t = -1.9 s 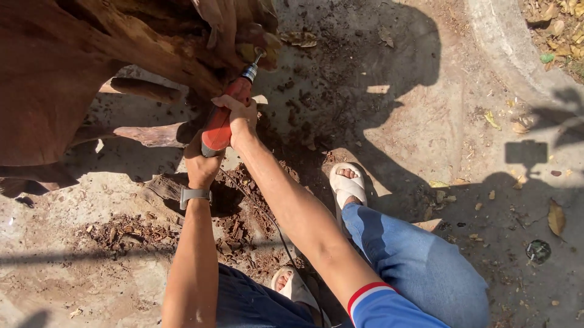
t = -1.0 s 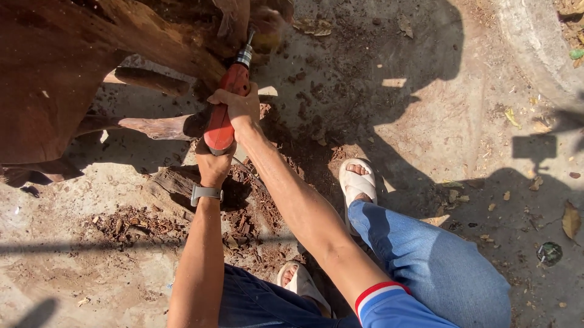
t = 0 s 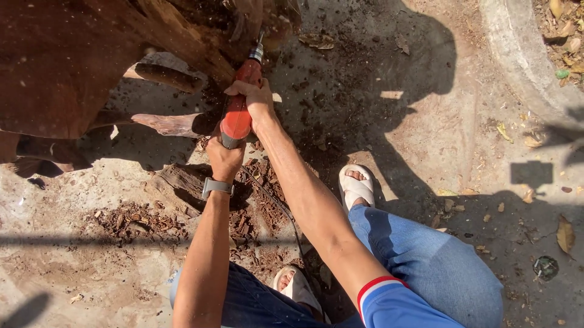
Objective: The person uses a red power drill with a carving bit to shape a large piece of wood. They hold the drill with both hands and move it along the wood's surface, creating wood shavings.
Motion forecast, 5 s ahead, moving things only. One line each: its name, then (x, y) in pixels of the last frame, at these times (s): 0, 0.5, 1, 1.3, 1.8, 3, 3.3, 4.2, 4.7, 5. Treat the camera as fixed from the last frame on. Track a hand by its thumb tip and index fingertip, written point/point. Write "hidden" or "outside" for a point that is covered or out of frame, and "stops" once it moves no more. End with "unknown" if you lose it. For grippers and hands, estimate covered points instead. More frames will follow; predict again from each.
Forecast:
red power drill: (245, 94) (246, 94) (249, 96) (254, 98) (261, 104) (267, 99) (270, 97) (264, 97) stops
left hand: (243, 141)/(237, 142) (244, 140)/(235, 141) (243, 146)/(240, 143) (246, 147)/(245, 146) (254, 152)/(244, 140) (262, 148)/(256, 144) (268, 145)/(260, 138) (273, 146)/(267, 134) (267, 146)/(262, 133) (268, 144)/(263, 134)
right hand: (227, 92)/(244, 79) (230, 90)/(247, 78) (233, 92)/(250, 80) (236, 95)/(251, 83) (250, 104)/(254, 93) (253, 94)/(266, 84) (256, 93)/(263, 83) (246, 99)/(257, 85) (242, 99)/(254, 83) (242, 101)/(255, 85)

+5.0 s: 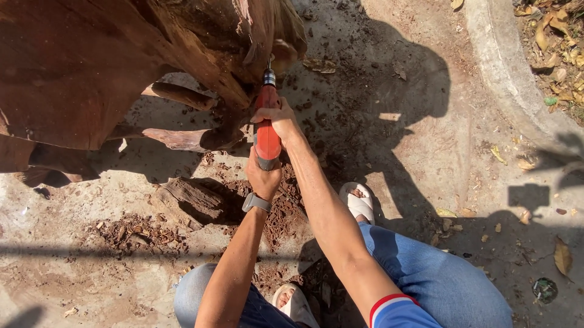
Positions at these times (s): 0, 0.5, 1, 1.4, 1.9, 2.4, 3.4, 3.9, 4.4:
red power drill: (267, 117) (271, 118) (271, 119) (280, 119) (285, 121) stops
left hand: (274, 161)/(269, 151) (280, 160)/(275, 150) (281, 159)/(276, 150) (288, 162)/(282, 153) (296, 162)/(287, 151) (295, 164)/(287, 150) (296, 161)/(286, 152) (300, 158)/(288, 150) (303, 160)/(291, 148)
right hand: (252, 120)/(264, 105) (254, 123)/(268, 106) (252, 126)/(267, 106) (262, 129)/(272, 107) (273, 132)/(274, 103) (276, 130)/(274, 101) (275, 128)/(272, 99) (269, 124)/(283, 89) (269, 127)/(284, 91)

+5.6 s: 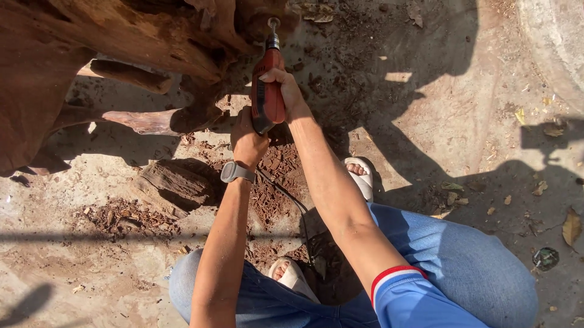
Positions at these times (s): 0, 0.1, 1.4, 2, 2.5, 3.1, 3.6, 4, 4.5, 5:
red power drill: (269, 84) (267, 81) (269, 68) (247, 80) (235, 86) (227, 91) (218, 92) (230, 90) (248, 78) (268, 75)
left hand: (260, 126)/(255, 114) (256, 127)/(254, 111) (268, 123)/(258, 105) (230, 126)/(228, 108) (214, 130)/(216, 113) (203, 131)/(203, 121) (196, 135)/(196, 125) (216, 127)/(214, 111) (235, 121)/(231, 104) (263, 128)/(256, 109)
right hand: (262, 84)/(262, 62) (259, 81)/(259, 60) (260, 69)/(251, 57) (237, 78)/(236, 65) (223, 80)/(227, 70) (215, 83)/(221, 75) (207, 87)/(216, 73) (221, 80)/(226, 82) (238, 69)/(246, 72) (262, 69)/(254, 55)

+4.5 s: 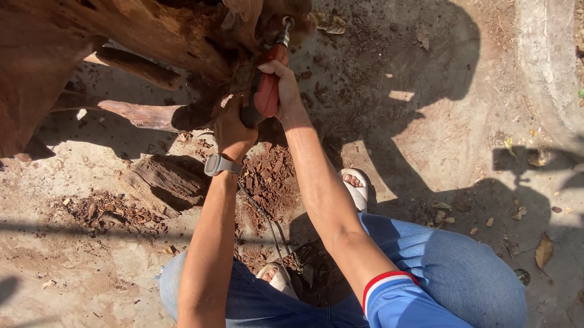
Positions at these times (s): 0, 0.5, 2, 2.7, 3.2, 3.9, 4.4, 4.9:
red power drill: (268, 77) (287, 76) (307, 92) (439, 113) (424, 7) outside outside outside
left hand: (250, 120)/(247, 101) (275, 129)/(270, 109) (286, 140)/(278, 138) (408, 198)/(403, 149) (426, 27)/outside outside outside outside
right hand: (261, 67)/(268, 71) (284, 70)/(275, 54) (294, 81)/(303, 69) (362, 188)/(420, 143) (379, 120)/(444, 23) (316, 73)/outside (341, 63)/outside (326, 91)/outside

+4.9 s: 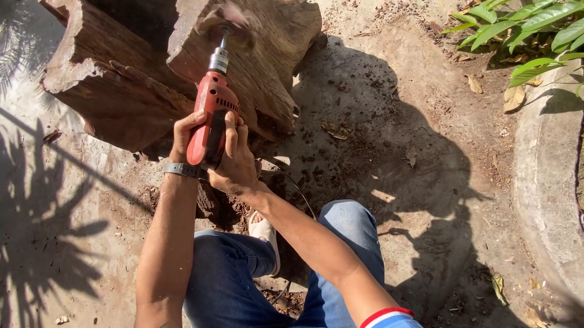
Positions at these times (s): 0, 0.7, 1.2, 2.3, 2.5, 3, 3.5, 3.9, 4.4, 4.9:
red power drill: (213, 109) (205, 102) (205, 102) (204, 88) (226, 101) (220, 99) (243, 115) (245, 118) stops
left hand: (213, 106)/(219, 106) (206, 94)/(220, 96) (202, 96)/(223, 102) (203, 85)/(213, 89) (232, 96)/(235, 102) (231, 88)/(235, 97) (248, 105)/(252, 115) (247, 110)/(254, 119) (248, 113)/(253, 120) (252, 110)/(259, 117)
right hand: (215, 158)/(222, 116) (202, 148)/(219, 108) (201, 147)/(219, 107) (208, 136)/(223, 91) (220, 149)/(244, 104) (221, 146)/(240, 99) (235, 159)/(259, 118) (237, 161)/(260, 120) (239, 161)/(263, 122) (243, 160)/(263, 120)

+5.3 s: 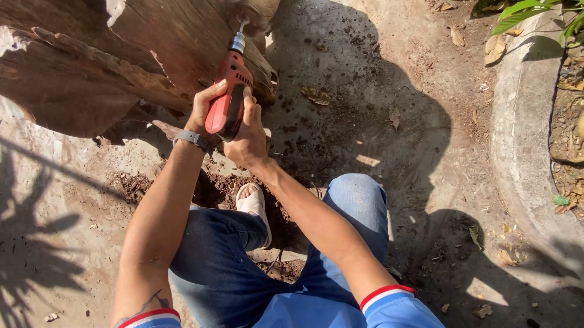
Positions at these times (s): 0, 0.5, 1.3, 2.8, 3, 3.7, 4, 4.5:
red power drill: (231, 87) (239, 95) (237, 95) (206, 172) (221, 155) (254, 123) (254, 118) (242, 99)
left hand: (234, 77)/(242, 87) (238, 90)/(243, 99) (242, 94)/(246, 95) (221, 218)/(208, 191) (224, 201)/(216, 173) (242, 175)/(236, 149) (241, 169)/(238, 143) (234, 146)/(226, 124)
right hand: (228, 130)/(248, 87) (226, 139)/(255, 101) (224, 142)/(251, 104) (169, 164)/(187, 159) (198, 131)/(206, 137) (243, 105)/(252, 103) (248, 105)/(251, 102) (233, 84)/(236, 82)

